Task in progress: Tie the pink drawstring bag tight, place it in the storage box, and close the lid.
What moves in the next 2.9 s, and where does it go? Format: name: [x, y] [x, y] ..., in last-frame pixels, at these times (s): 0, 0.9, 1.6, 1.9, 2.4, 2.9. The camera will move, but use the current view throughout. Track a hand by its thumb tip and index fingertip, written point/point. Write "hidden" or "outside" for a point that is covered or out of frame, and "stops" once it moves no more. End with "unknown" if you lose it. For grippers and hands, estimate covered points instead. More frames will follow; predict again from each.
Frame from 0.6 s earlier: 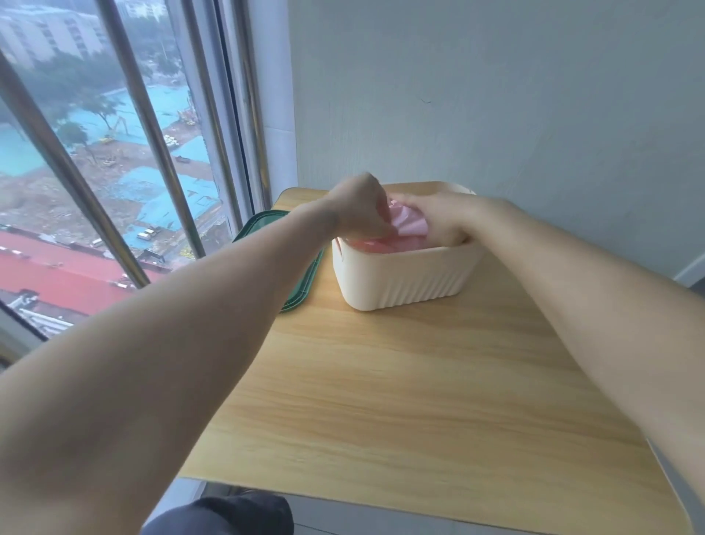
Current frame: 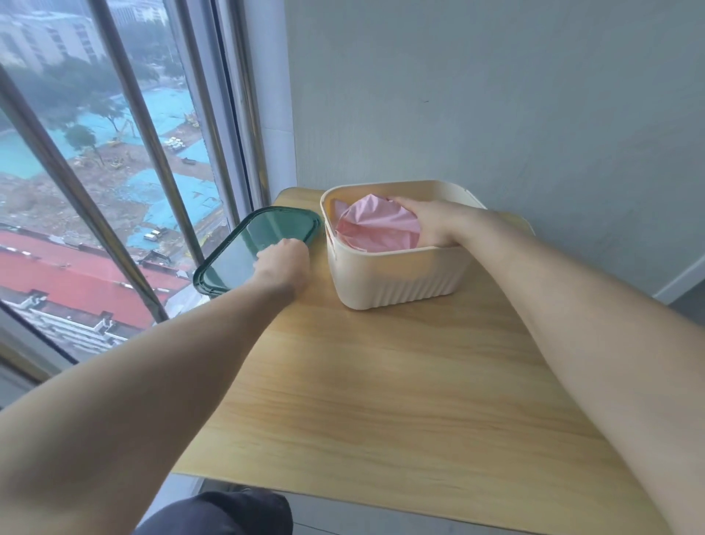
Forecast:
pink drawstring bag: [380, 225] [421, 231] hidden hidden hidden hidden
dark green lid: [256, 248] [400, 159] [411, 215] [409, 214] [410, 218] [416, 211]
left hand: [286, 265]/[290, 266] [328, 115]/[345, 121] [313, 206]/[328, 213] [318, 196]/[327, 214] [338, 179]/[334, 208] [331, 190]/[330, 233]
right hand: [409, 258]/[391, 195] [527, 136]/[517, 139] [485, 213]/[498, 229] [481, 221]/[476, 215] [460, 195]/[456, 209] [478, 205]/[471, 222]

